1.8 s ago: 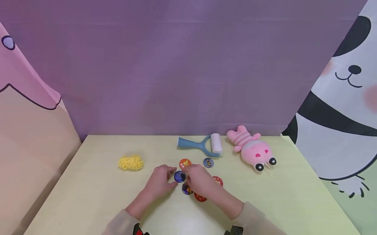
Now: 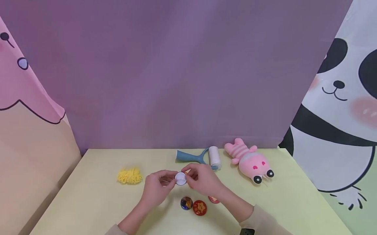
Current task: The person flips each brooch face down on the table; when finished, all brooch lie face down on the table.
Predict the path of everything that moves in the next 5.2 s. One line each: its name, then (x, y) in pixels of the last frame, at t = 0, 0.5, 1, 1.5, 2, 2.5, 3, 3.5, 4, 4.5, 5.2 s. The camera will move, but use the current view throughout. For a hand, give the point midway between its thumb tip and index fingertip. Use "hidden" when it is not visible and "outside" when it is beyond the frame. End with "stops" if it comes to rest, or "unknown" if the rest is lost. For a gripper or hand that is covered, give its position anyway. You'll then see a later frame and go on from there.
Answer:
blue round brooch: (181, 178) (178, 183) (178, 183) (177, 185) (174, 186) (174, 191) stops
left hand: (185, 175) (185, 181) (184, 180) (183, 183) (180, 186) (181, 189) (180, 191) (183, 183) (189, 176) (190, 178) (189, 171)
right hand: (191, 174) (188, 179) (186, 181) (186, 184) (183, 185) (183, 189) (182, 191) (193, 173) (192, 175) (192, 178) (191, 172)

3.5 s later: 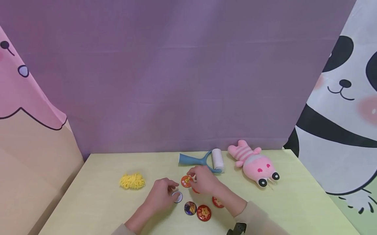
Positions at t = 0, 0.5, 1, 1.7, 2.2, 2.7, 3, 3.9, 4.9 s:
orange round brooch: (187, 181) (187, 181) (188, 182) (186, 176) (187, 173) (185, 167) (185, 164) (185, 165) (184, 175)
left hand: (187, 187) (193, 180) (193, 181) (192, 174) (192, 170) (190, 163) (188, 161) (189, 163) (189, 174)
right hand: (196, 177) (196, 179) (196, 182) (194, 176) (197, 172) (195, 168) (196, 164) (196, 161) (192, 173)

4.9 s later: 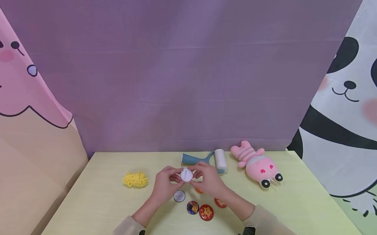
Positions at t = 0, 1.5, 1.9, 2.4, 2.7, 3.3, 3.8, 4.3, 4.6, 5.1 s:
orange round brooch: (199, 189) (199, 189) (199, 189) (199, 189) (199, 189) (201, 188) (201, 188) (201, 180) (201, 174) (199, 170)
left hand: (192, 173) (190, 180) (190, 179) (194, 177) (203, 182) (206, 185) (206, 184) (206, 177) (205, 172) (204, 165)
right hand: (195, 173) (192, 179) (192, 179) (201, 171) (209, 177) (209, 187) (208, 186) (210, 180) (210, 175) (210, 171)

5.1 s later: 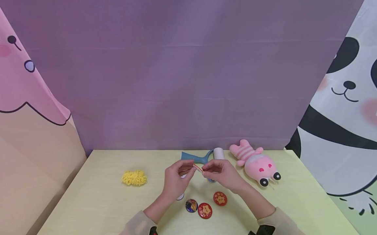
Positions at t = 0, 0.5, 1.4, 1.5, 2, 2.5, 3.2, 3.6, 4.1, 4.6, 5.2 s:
orange round brooch: (199, 168) (199, 168) (199, 170) (200, 171) (200, 175) (200, 180) (200, 185) (200, 187) stops
left hand: (203, 163) (203, 165) (205, 169) (205, 170) (205, 174) (205, 178) (206, 183) (207, 186) (206, 187) (206, 188) (200, 183)
right hand: (209, 170) (209, 167) (209, 168) (209, 170) (210, 174) (209, 178) (208, 183) (208, 186) stops

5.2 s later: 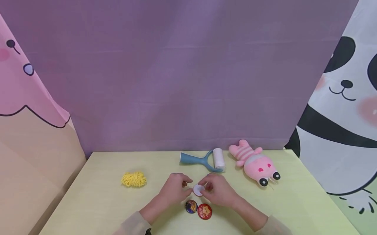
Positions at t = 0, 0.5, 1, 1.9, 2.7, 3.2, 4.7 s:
dark blue and orange picture brooch: (191, 206) (191, 206) (191, 207) (191, 207) (189, 193) (189, 189) (189, 199)
left hand: (200, 184) (195, 196) (197, 205) (198, 204) (195, 188) (195, 185) (197, 198)
right hand: (207, 186) (199, 199) (200, 205) (200, 204) (199, 193) (199, 188) (198, 198)

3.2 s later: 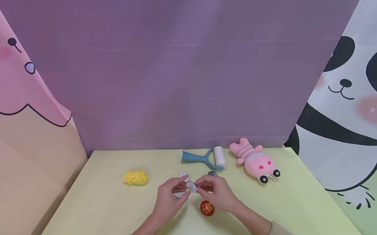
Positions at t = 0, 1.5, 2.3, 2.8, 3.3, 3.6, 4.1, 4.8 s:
dark blue and orange picture brooch: (191, 187) (192, 196) (192, 203) stops
red brooch with gold star: (207, 208) (207, 208) (207, 208) (207, 208) (207, 208) (208, 208) (208, 209) (208, 196)
left hand: (197, 183) (199, 195) (199, 202) (198, 203) (209, 205) (212, 206) (213, 205) (212, 192)
right hand: (201, 186) (200, 195) (199, 201) (202, 198) (216, 198) (216, 204) (215, 206) (217, 195)

